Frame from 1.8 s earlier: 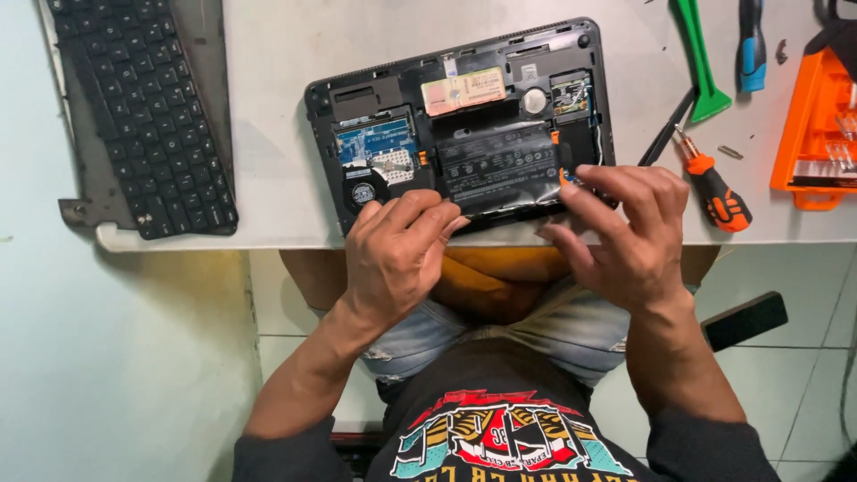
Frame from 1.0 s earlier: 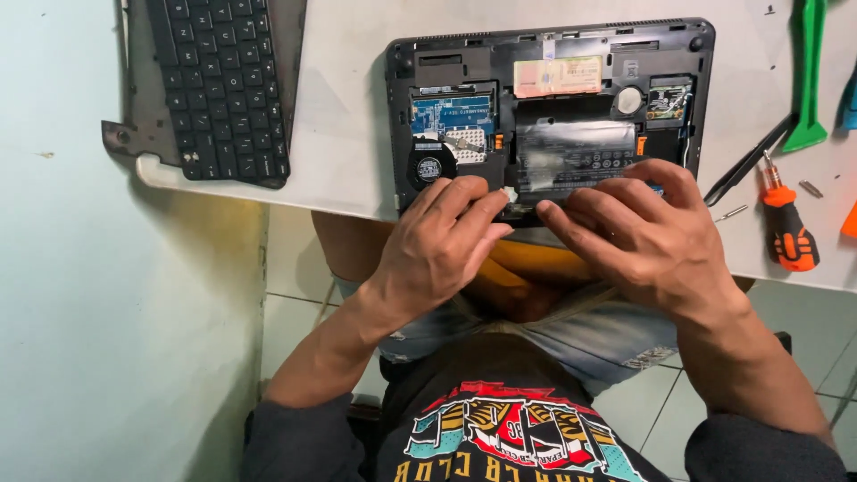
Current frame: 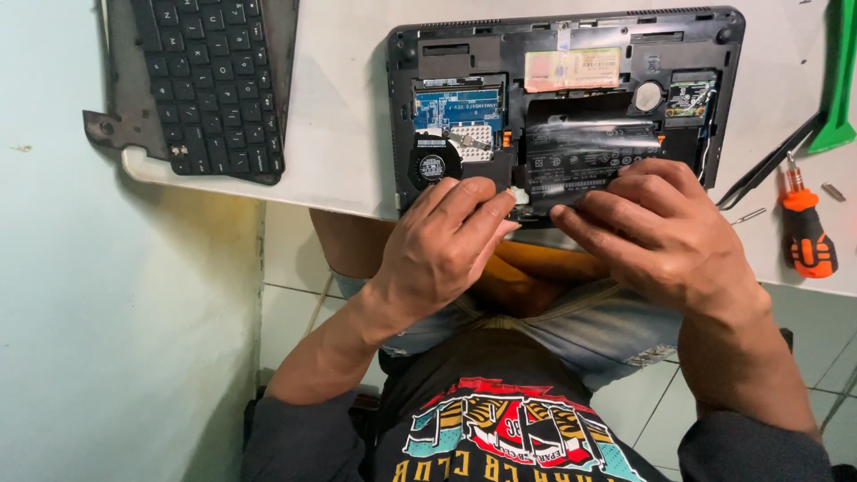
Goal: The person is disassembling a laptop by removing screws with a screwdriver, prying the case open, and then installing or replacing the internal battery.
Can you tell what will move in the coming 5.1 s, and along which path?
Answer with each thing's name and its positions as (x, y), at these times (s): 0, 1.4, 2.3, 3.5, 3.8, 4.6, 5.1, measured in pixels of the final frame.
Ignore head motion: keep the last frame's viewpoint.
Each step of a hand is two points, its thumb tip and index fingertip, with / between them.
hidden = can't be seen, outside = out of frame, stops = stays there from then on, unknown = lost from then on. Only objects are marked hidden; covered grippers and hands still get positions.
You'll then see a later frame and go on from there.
left hand: (510, 215)/(509, 195) (502, 200)/(511, 209) (506, 180)/(533, 192) (511, 191)/(516, 196) (511, 178)/(516, 190) (512, 188)/(512, 195) (505, 181)/(512, 198)
right hand: (573, 223)/(558, 211) (654, 207)/(632, 194) (653, 206)/(636, 197) (653, 202)/(663, 197) (647, 208)/(647, 205) (646, 207)/(643, 208) (645, 211)/(667, 209)

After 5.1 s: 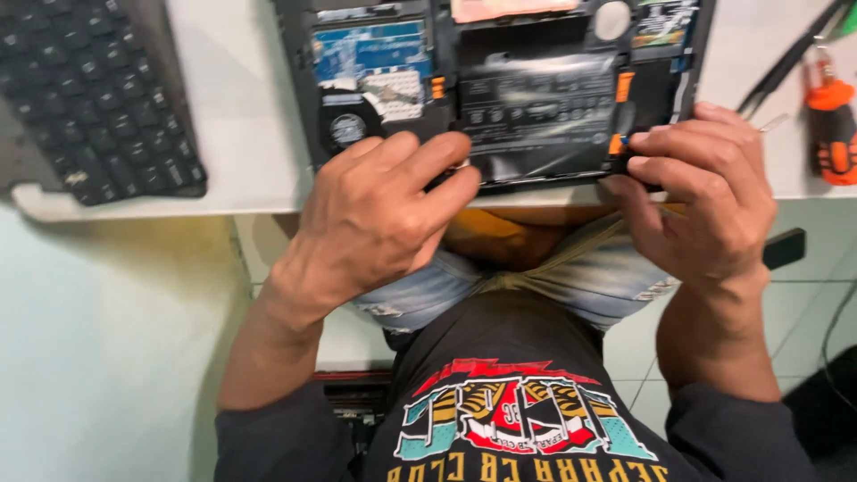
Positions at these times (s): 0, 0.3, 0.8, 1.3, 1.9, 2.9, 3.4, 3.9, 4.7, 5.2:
flat black battery with printed label film: (536, 107) (533, 109) (541, 106) (544, 107) (543, 110) (549, 111) (538, 115) (533, 114) (572, 105) (688, 145)
left hand: (436, 165)/(446, 185) (445, 169)/(452, 177) (481, 169)/(503, 158) (498, 191)/(503, 179) (459, 191)/(475, 189) (466, 188)/(478, 185) (490, 184)/(465, 163) (466, 178)/(456, 157) (452, 170)/(450, 137) (490, 248)/(494, 140)
right hand: (614, 173)/(638, 168) (611, 183)/(634, 173) (577, 175)/(573, 172) (586, 177)/(583, 179) (579, 187)/(598, 176) (584, 185)/(624, 167) (585, 169)/(629, 116) (623, 124)/(635, 129) (665, 76)/(680, 93) (791, 31)/(817, 18)

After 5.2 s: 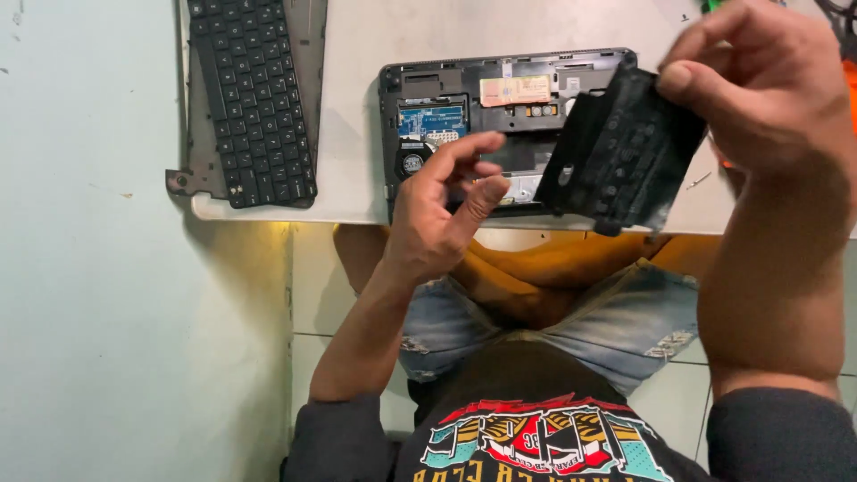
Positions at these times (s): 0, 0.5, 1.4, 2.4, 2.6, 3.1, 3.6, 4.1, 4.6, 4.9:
flat black battery with printed label film: (624, 151) (568, 224) (611, 375) (589, 160) (578, 138) (555, 164) stops
left hand: (496, 188)/(500, 140) (546, 221)/(546, 205) (535, 402)/(557, 374) (532, 242)/(532, 225) (460, 163)/(465, 148) (444, 157)/(458, 137) (447, 161)/(463, 142) (453, 159)/(464, 139) stops
right hand: (658, 81)/(674, 76) (600, 296)/(606, 233) (673, 414)/(647, 369) (649, 189)/(661, 164) (628, 172)/(636, 153) (632, 198)/(624, 185) (628, 199)/(616, 189) (615, 190)/(609, 182) (624, 181)/(608, 179) (624, 182)/(609, 180)

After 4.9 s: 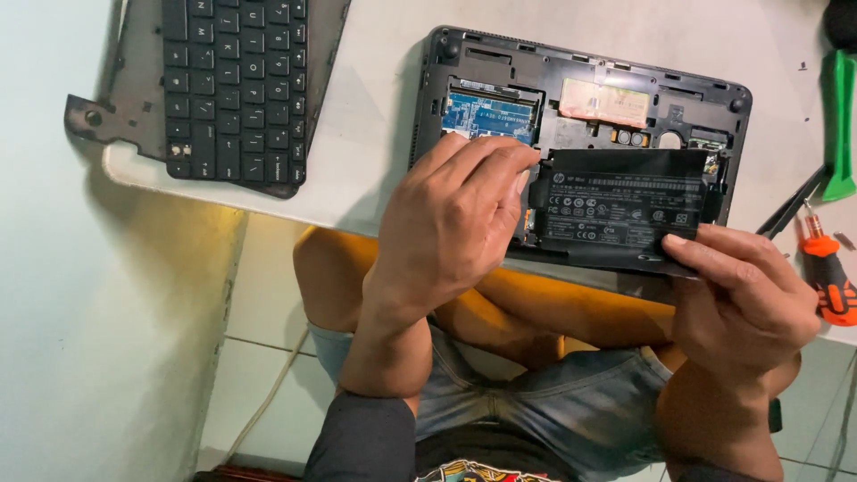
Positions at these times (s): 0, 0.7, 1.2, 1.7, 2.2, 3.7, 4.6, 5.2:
flat black battery with printed label film: (624, 208) (621, 212) (614, 218) (605, 215) (605, 210) (606, 208) (611, 198) (616, 197)
left hand: (513, 179)/(534, 154) (517, 182)/(538, 162) (574, 219)/(558, 175) (538, 202)/(543, 177) (535, 199)/(548, 174) (551, 220)/(527, 254) (569, 228)/(564, 228) (575, 231)/(567, 232)
right hand: (691, 248)/(680, 242) (689, 249)/(661, 246) (664, 273)/(687, 219) (720, 226)/(718, 166) (664, 220)/(729, 140) (659, 170)/(664, 156) (669, 246)/(658, 231) (672, 227)/(674, 223)

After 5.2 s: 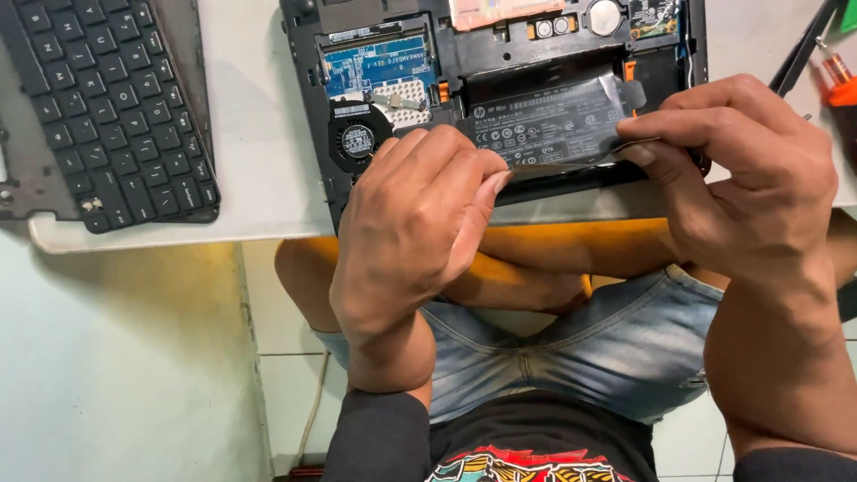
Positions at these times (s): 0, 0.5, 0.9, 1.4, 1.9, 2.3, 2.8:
left hand: (499, 173)/(492, 177) (497, 174)/(494, 177) (501, 172)/(497, 178) (505, 172)/(500, 176) (504, 176)/(500, 180) (508, 192)/(503, 192) (512, 192)/(506, 196)
right hand: (634, 132)/(633, 126) (661, 124)/(656, 115) (684, 137)/(674, 123) (642, 158)/(650, 134) (691, 160)/(655, 154) (684, 165)/(653, 159) (708, 168)/(666, 160)

